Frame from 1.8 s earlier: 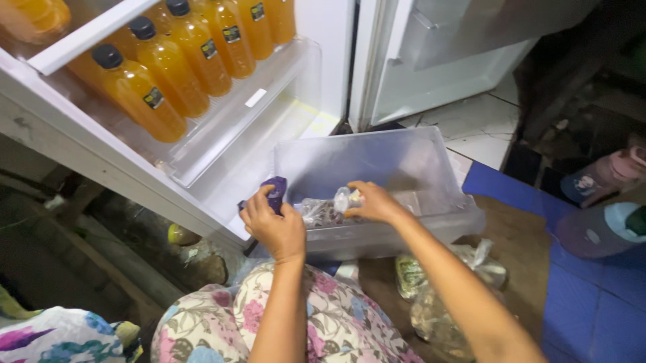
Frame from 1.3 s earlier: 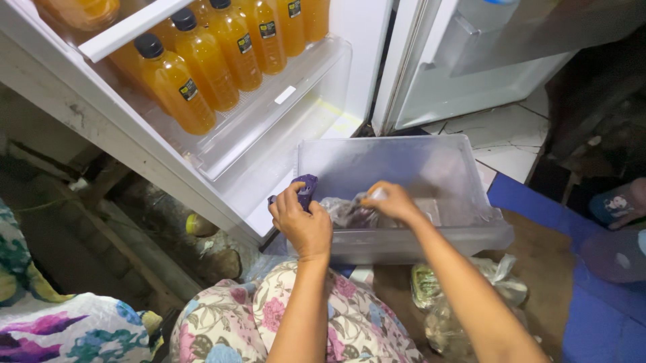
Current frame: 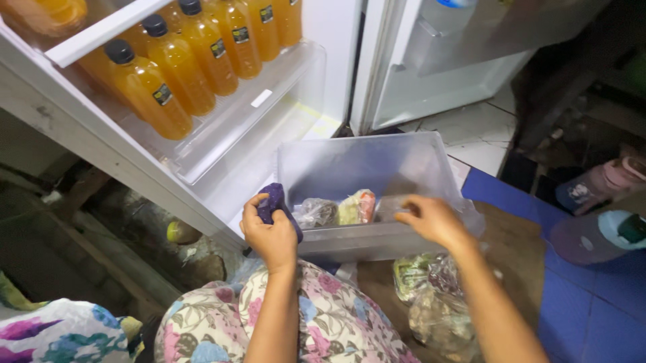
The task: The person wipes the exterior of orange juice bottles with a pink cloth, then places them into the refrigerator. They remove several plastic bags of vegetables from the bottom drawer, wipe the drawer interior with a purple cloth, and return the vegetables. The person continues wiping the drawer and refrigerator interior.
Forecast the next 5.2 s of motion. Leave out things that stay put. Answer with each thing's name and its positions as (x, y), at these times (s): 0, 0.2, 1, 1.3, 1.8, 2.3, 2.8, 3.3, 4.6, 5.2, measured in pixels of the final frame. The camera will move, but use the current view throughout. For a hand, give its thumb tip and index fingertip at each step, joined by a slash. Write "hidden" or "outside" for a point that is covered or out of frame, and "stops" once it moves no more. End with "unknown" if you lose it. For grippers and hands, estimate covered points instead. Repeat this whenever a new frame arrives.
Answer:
purple dotted cloth: (275, 205) (268, 201) (268, 196) (292, 198) (308, 204) (306, 204) (298, 196) (290, 192) (306, 201) (324, 200)
bag of grey-brown produce: (315, 213) (315, 213) (347, 191) (429, 216) (518, 258) (483, 268) (499, 255) stops
bag with carrot and cabbage: (356, 208) (356, 208) (356, 208) (356, 208) (356, 208) (356, 208) (344, 208) (338, 212) (491, 316) (585, 326)
left hand: (275, 214)/(266, 197) (271, 212)/(263, 195) (274, 208)/(264, 191) (293, 212)/(288, 193) (308, 217)/(306, 198) (306, 217)/(303, 199) (298, 210)/(294, 192) (291, 206)/(287, 189) (306, 213)/(304, 195) (320, 212)/(320, 194)
right hand: (400, 218)/(407, 207) (337, 219)/(332, 200) (368, 189)/(366, 184) (457, 210)/(450, 210) (524, 269)/(542, 259) (495, 262)/(501, 254) (367, 208)/(368, 195) (362, 215)/(361, 202) (516, 265)/(518, 255) (608, 316)/(612, 322)

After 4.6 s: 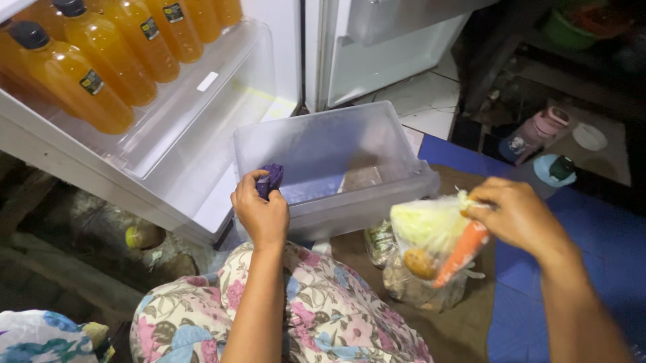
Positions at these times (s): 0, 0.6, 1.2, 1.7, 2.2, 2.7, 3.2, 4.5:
purple dotted cloth: (268, 180) (286, 177) (278, 177) (256, 170) (225, 162) (236, 152) (236, 144) (233, 156)
bag with carrot and cabbage: (439, 240) (521, 252) (470, 260) hidden hidden hidden hidden hidden
long bag of dark green vegetables: hidden hidden hidden hidden (273, 183) (286, 179) (271, 121) hidden
left hand: (270, 193)/(265, 175) (284, 189)/(282, 171) (276, 189)/(273, 171) (260, 185)/(252, 166) (232, 176)/(222, 157) (243, 165)/(234, 147) (239, 163)/(228, 147) (235, 166)/(223, 151)
right hand: (468, 211)/(469, 202) (547, 246)/(552, 251) (491, 247)/(485, 255) (403, 164)/(408, 161) (323, 200)/(309, 183) (302, 219)/(302, 219) (312, 168)/(305, 169) (323, 181)/(320, 171)

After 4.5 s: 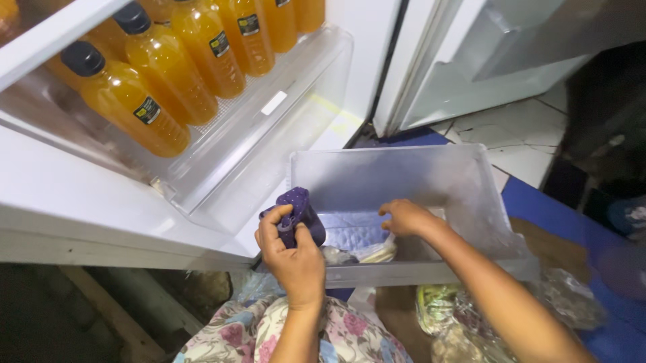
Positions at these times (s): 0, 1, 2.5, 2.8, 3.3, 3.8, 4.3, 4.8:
clear plastic crisper drawer: (400, 216) (400, 216) (400, 216) (400, 216) (390, 209) (392, 225) (416, 215) (449, 222)
purple dotted cloth: (299, 215) (299, 197) (361, 238) (441, 264) (545, 255) (548, 268) (560, 267) (557, 238)
bag of white and dark produce: (361, 253) (348, 259) (526, 306) (543, 319) (543, 319) (543, 319) (543, 319) hidden
left hand: (300, 226)/(289, 209) (301, 209)/(292, 192) (363, 255)/(360, 218) (439, 287)/(437, 244) (378, 268)/(383, 239) (398, 264)/(384, 243) (399, 243)/(378, 218) (422, 293)/(393, 225)
right hand: (384, 228)/(382, 214) (353, 275)/(343, 243) (514, 318)/(539, 290) (440, 270)/(431, 248) (599, 271)/(568, 247) (604, 274)/(575, 244) (626, 272)/(596, 243) (572, 228)/(552, 209)

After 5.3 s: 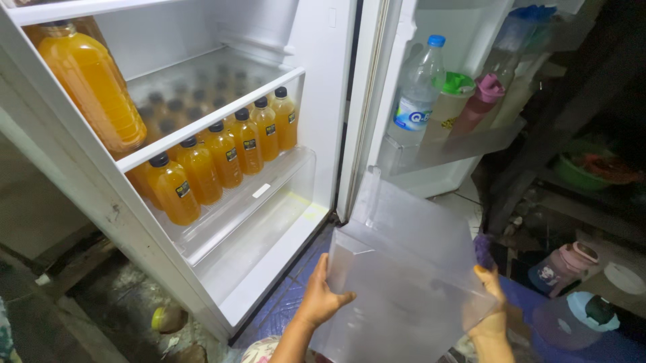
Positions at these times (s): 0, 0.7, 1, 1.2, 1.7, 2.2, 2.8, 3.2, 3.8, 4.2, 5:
clear plastic crisper drawer: (406, 274) (360, 267) (362, 271) (364, 268) (378, 264) (379, 263) (377, 264) (369, 264) (365, 256) (367, 256) (360, 259)
purple dotted cloth: (483, 252) (438, 268) (438, 278) (439, 293) (366, 237) (375, 235) (393, 241) (361, 203) (355, 183) (343, 198) (364, 230)
left hand: (356, 295)/(338, 256) (311, 292)/(295, 251) (313, 292)/(297, 251) (317, 273)/(290, 236) (326, 237)/(310, 232) (330, 238)/(315, 231) (328, 238)/(312, 233) (331, 242)/(315, 235) (326, 243)/(311, 235) (324, 244)/(309, 235) (312, 243)/(298, 236)
right hand: (481, 270)/(477, 249) (427, 293)/(432, 266) (424, 298)/(433, 276) (424, 295)/(430, 283) (372, 256)/(362, 242) (375, 254)/(370, 237) (411, 272)/(400, 251) (374, 216)/(370, 203) (348, 182)/(351, 177) (340, 202)/(340, 195) (379, 250)/(372, 224)

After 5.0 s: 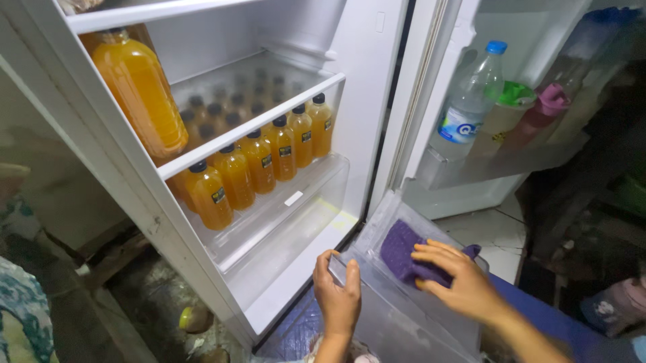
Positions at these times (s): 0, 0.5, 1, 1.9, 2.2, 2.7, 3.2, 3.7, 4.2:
clear plastic crisper drawer: (406, 286) (413, 292) (411, 293) (412, 295) (412, 295) (416, 292) (418, 298) (407, 300) (413, 294)
purple dotted cloth: (412, 255) (423, 265) (423, 265) (437, 229) (445, 271) (499, 280) (408, 278) (485, 361) (426, 301)
left hand: (353, 263)/(337, 254) (350, 263)/(335, 255) (350, 264)/(335, 256) (353, 268)/(338, 258) (353, 265)/(337, 256) (352, 262)/(343, 253) (337, 263)/(343, 253) (327, 263)/(336, 258) (326, 263)/(334, 257)
right hand: (425, 277)/(418, 247) (523, 304)/(515, 272) (501, 288)/(494, 262) (419, 235)/(415, 220) (428, 303)/(418, 278) (489, 249)/(490, 240) (349, 276)/(344, 243) outside/(479, 347) (351, 306)/(360, 260)

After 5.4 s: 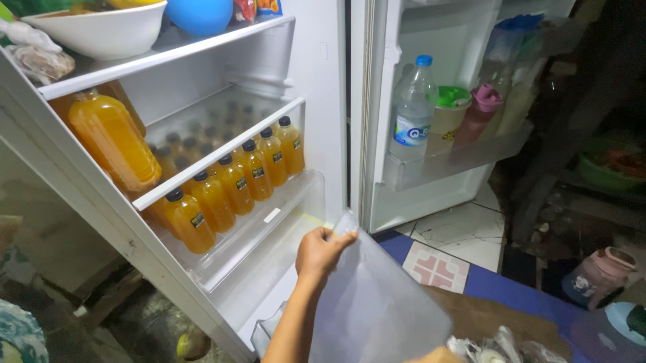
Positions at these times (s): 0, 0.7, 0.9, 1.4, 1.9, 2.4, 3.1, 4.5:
clear plastic crisper drawer: (363, 300) (384, 294) (385, 291) (369, 285) (371, 270) (370, 262) (372, 270) (363, 264)
purple dotted cloth: hidden (463, 295) (373, 280) (378, 256) (373, 230) (389, 221) (388, 307) (365, 231)
left hand: (355, 233)/(338, 245) (364, 272)/(349, 274) (357, 272)/(341, 272) (336, 272)/(320, 279) (333, 277)/(319, 281) (330, 282)/(315, 285) (336, 274)/(321, 280) (329, 272)/(319, 276)
right hand: (436, 345)/(432, 326) (479, 257)/(472, 250) (380, 283)/(378, 259) (379, 253)/(372, 245) (376, 227)/(366, 218) (391, 212)/(393, 216) (399, 307)/(389, 288) (355, 226)/(355, 215)

